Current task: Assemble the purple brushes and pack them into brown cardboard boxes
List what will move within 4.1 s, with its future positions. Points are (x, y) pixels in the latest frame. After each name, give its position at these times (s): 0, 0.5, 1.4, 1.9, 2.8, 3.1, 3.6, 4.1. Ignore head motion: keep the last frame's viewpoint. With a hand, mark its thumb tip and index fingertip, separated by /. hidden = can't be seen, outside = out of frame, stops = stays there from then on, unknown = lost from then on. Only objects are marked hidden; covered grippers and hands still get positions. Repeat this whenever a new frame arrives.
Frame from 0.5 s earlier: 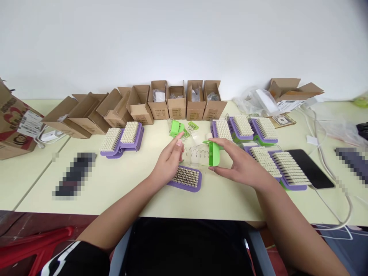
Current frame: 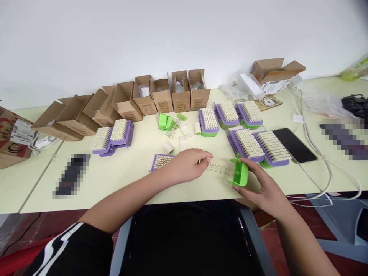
purple brush with cream bristles: (163, 162) (163, 162) (163, 162) (163, 162) (171, 166) stops
green plastic end cap: (240, 172) (233, 173) (228, 173) (222, 175) (213, 174) (206, 173) (195, 169) (192, 169)
metal coil spring: (220, 169) (215, 169) (214, 170) (211, 173) (199, 172) (196, 171) hidden hidden
small green pusher plate: (183, 158) (199, 168) hidden hidden hidden hidden hidden hidden
left hand: (210, 160)/(216, 164) (203, 178)/(213, 163) (193, 171)/(204, 169) (191, 171)/(204, 168) (160, 177)/(157, 151) (163, 177)/(162, 154) stops
right hand: (235, 185)/(239, 161) (230, 183)/(230, 160) (226, 184)/(225, 162) (221, 184)/(219, 162) (212, 185)/(208, 162) (207, 184)/(202, 161) (196, 181)/(190, 158) (191, 181)/(187, 159)

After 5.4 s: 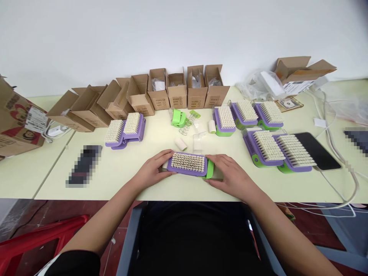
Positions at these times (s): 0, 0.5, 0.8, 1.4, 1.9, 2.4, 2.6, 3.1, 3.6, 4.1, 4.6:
green plastic end cap: (210, 169) (211, 168) (210, 168) (211, 170) (212, 169) (212, 170) (212, 171) (212, 172) (213, 173) (211, 172) (205, 177)
left hand: (175, 172)/(177, 153) (175, 173)/(177, 153) (175, 173)/(177, 153) (174, 173)/(178, 154) (171, 174)/(179, 153) (173, 176)/(180, 156) (172, 177)/(180, 156) (171, 178)/(180, 157) (169, 177)/(180, 157) (172, 178)/(181, 157) (176, 178)/(182, 155)

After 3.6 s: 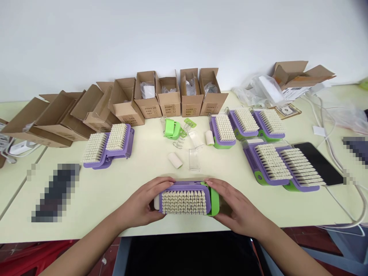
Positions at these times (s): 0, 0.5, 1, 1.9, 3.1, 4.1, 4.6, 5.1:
purple brush with cream bristles: (185, 199) (185, 199) (187, 194) (187, 188) (191, 203) (188, 202) (191, 163) (166, 139)
green plastic end cap: (214, 202) (213, 201) (206, 207) (207, 195) (202, 183) (200, 184) (214, 168) (173, 124)
left hand: (163, 207)/(175, 185) (166, 207)/(177, 184) (171, 208)/(178, 180) (177, 204)/(179, 174) (176, 217)/(177, 189) (173, 215)/(177, 189) (181, 182)/(180, 155) (149, 154)/(167, 143)
right hand: (214, 211)/(207, 184) (211, 208)/(204, 185) (204, 208)/(200, 178) (207, 202)/(202, 178) (212, 216)/(201, 182) (206, 213)/(199, 183) (210, 174)/(204, 155) (223, 150)/(214, 132)

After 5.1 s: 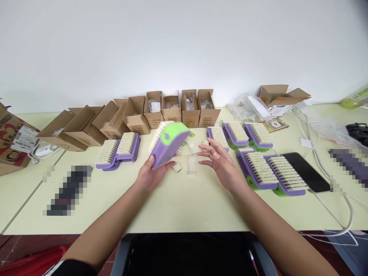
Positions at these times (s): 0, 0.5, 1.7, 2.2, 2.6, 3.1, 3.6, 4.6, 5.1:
purple brush with cream bristles: (167, 143) (167, 157) (179, 165) (165, 151) (163, 148) (165, 155) (168, 159) (173, 161) (174, 163)
green plastic end cap: (174, 132) (166, 141) (165, 153) hidden hidden hidden hidden hidden hidden
clear plastic cover: (193, 164) (193, 164) (193, 164) (193, 164) (190, 172) (197, 169) (203, 159) (199, 162) (197, 164)
left hand: (154, 154)/(168, 147) (172, 173)/(164, 142) (170, 181)/(156, 145) (153, 151)/(153, 142) (147, 147)/(154, 143) (148, 150)/(157, 146) (153, 152)/(159, 147) (159, 155)/(162, 148) (162, 158)/(163, 150)
right hand: (212, 153)/(207, 139) (196, 167)/(202, 143) (203, 157)/(194, 158) (194, 164)/(192, 156) (189, 176)/(189, 169) (195, 165)/(197, 161) (206, 156)/(207, 147) (199, 162)/(200, 150) (196, 165)/(198, 153)

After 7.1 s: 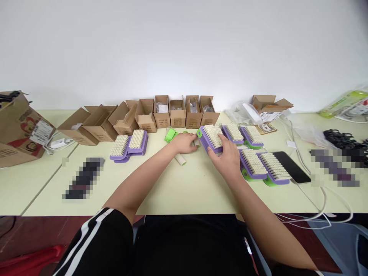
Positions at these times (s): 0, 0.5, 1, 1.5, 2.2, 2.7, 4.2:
purple brush with cream bristles: (210, 139) (200, 134) (198, 134) (200, 132) stops
purple brush with cream bristles: (137, 141) (137, 141) (137, 141) (137, 141) (141, 138) (146, 149) (199, 175)
green plastic end cap: (170, 136) (161, 136) (159, 132) (162, 135) stops
left hand: (197, 148)/(196, 141) (189, 149)/(190, 141) (189, 144)/(189, 136) (161, 135)/(159, 130) (147, 141)/(139, 132) (150, 152)/(145, 141) (187, 143)/(189, 140)
right hand: (210, 148)/(219, 135) (199, 140)/(202, 130) (196, 143)/(201, 132) (195, 144)/(189, 142) (194, 157)/(196, 155) (192, 155)/(183, 154) (204, 141)/(195, 141)

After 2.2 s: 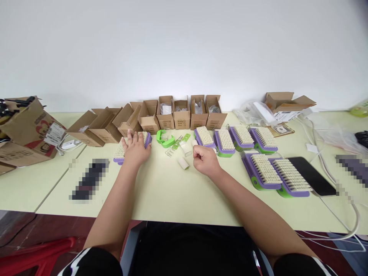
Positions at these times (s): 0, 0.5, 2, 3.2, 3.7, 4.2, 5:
purple brush with cream bristles: (144, 140) (148, 151) (202, 181) stops
small green pusher plate: (186, 137) (186, 137) (186, 137) (186, 137) (188, 131) (189, 135) (185, 147)
metal coil spring: (172, 150) (172, 150) hidden hidden (215, 133) (219, 133) (191, 148)
left hand: (150, 143)/(142, 134) (153, 154)/(148, 143) (190, 146)/(193, 143) (191, 151)/(196, 144) (188, 133)/(187, 133) (189, 140)/(188, 135) (185, 144)/(187, 140)
right hand: (198, 161)/(200, 159) (196, 159)/(186, 158) (209, 144)/(199, 144) (193, 150)/(190, 139) (223, 130)/(222, 123) (225, 133)/(221, 122) (193, 152)/(191, 145)

